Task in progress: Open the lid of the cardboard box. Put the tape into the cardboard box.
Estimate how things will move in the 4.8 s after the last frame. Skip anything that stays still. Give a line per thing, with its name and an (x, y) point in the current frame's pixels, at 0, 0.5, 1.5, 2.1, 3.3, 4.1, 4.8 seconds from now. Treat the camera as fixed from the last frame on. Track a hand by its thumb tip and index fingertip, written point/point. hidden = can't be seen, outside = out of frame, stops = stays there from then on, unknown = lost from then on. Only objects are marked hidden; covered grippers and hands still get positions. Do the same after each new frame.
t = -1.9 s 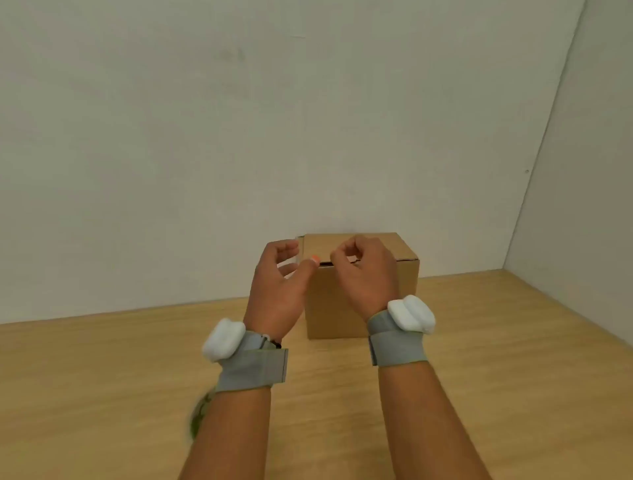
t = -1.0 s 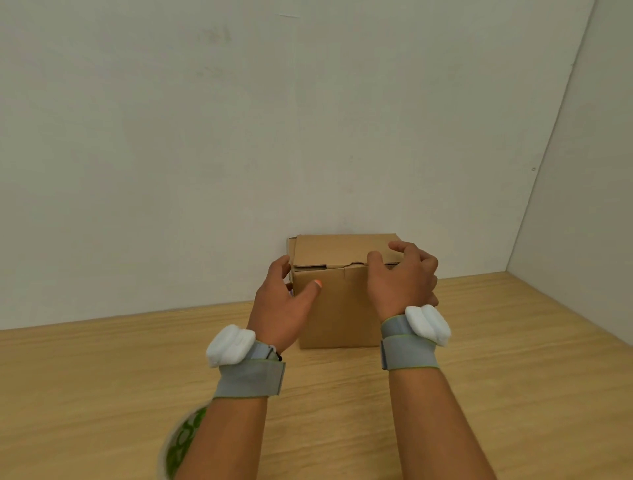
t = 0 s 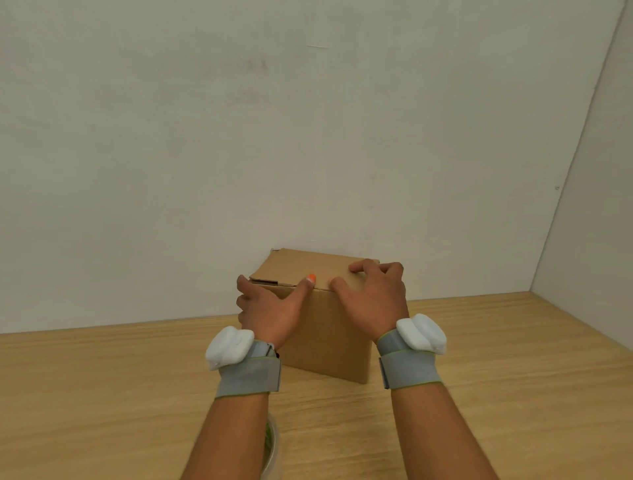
brown cardboard box: (316, 314) (316, 314) (317, 317) (317, 318) (314, 322) (289, 345) (286, 344)
left hand: (312, 275)/(242, 271) (304, 272)/(241, 268) (302, 280)/(259, 273) (301, 285)/(280, 277) (298, 309)/(261, 294) (274, 335)/(223, 302) (275, 328)/(221, 302)
right hand: (334, 277)/(349, 266) (327, 278)/(347, 263) (324, 289)/(328, 268) (326, 258)/(377, 261) (350, 267)/(374, 233) (272, 316)/(335, 271) (391, 247)/(386, 221)

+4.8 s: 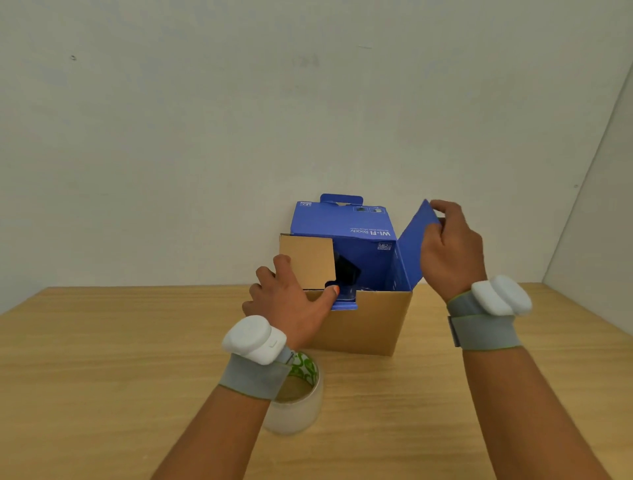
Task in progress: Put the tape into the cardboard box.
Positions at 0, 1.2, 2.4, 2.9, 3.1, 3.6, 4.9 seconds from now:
left hand: (334, 284)/(287, 262) (336, 287)/(355, 291) (308, 270)/(231, 247) (281, 266)/(262, 303) (282, 265)/(273, 306) (283, 263)/(268, 303) (291, 269)/(273, 286)
right hand: (436, 221)/(431, 201) (393, 278)/(387, 275) (390, 274)/(386, 276) (388, 273)/(386, 280) (388, 271)/(387, 281) (375, 256)/(389, 260) (267, 370)/(300, 348)

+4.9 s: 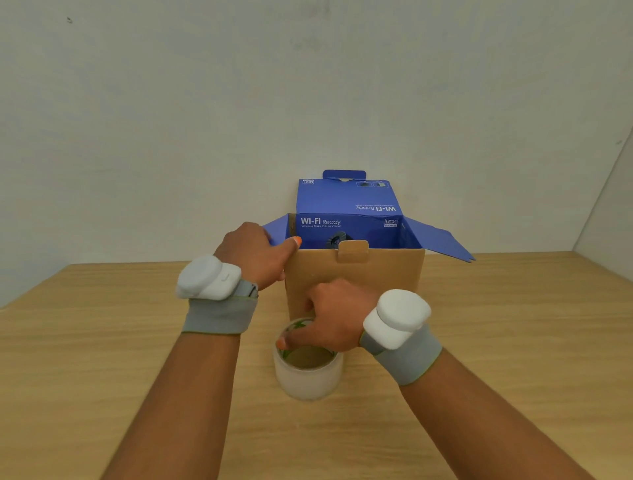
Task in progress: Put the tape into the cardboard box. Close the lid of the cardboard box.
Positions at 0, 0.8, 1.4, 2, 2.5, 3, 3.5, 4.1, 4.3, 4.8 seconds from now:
brown cardboard box: (353, 267) (352, 265) (349, 283) (350, 272) stops
roll of clear tape: (309, 362) (307, 348) (350, 248) hidden hidden hidden hidden hidden hidden hidden
left hand: (298, 236)/(280, 254) (319, 236)/(304, 250) (310, 242)/(304, 253) (314, 242)/(301, 248) (315, 240)/(280, 228) (310, 240)/(261, 233) (295, 229)/(258, 223) (339, 234)/(333, 215) (352, 241)/(346, 234) (347, 241)/(343, 243)
right hand: (275, 337)/(310, 316) (274, 352)/(293, 302) (332, 246)/(333, 196) (357, 212)/(404, 165) (402, 215)/(430, 216) (442, 193)/(470, 165) (361, 223)/(359, 232) (379, 227)/(359, 231) (375, 228)/(358, 233) (370, 229)/(356, 235)

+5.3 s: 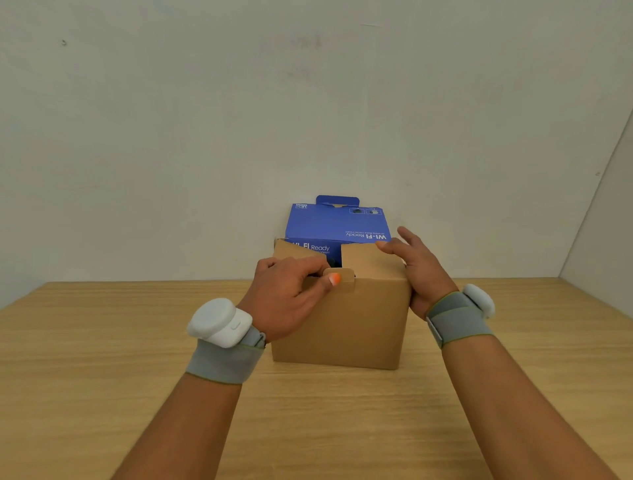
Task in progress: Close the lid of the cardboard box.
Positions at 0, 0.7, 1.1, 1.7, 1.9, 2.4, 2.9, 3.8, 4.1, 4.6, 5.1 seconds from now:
brown cardboard box: (340, 302) (341, 306) (340, 307) (338, 308) (338, 307) (339, 307) (338, 309) (355, 274) (367, 268) stops
left hand: (337, 271)/(328, 288) (344, 288)/(337, 283) (347, 282)/(332, 274) (338, 273)/(333, 255) (335, 274)/(333, 258) (330, 276)/(331, 265) (330, 271)/(320, 253) (330, 296)/(319, 254) (334, 305)/(324, 263) (357, 297)/(324, 264) (362, 288)/(315, 265)
right hand: (376, 245)/(392, 231) (370, 258)/(379, 242) (353, 250)/(346, 235) (345, 265)/(341, 257) (346, 264)/(342, 258) (349, 264)/(340, 257) (336, 272)/(339, 267) (358, 263)/(349, 240) (388, 271)/(380, 238) (366, 272)/(426, 263) (366, 280)/(424, 260)

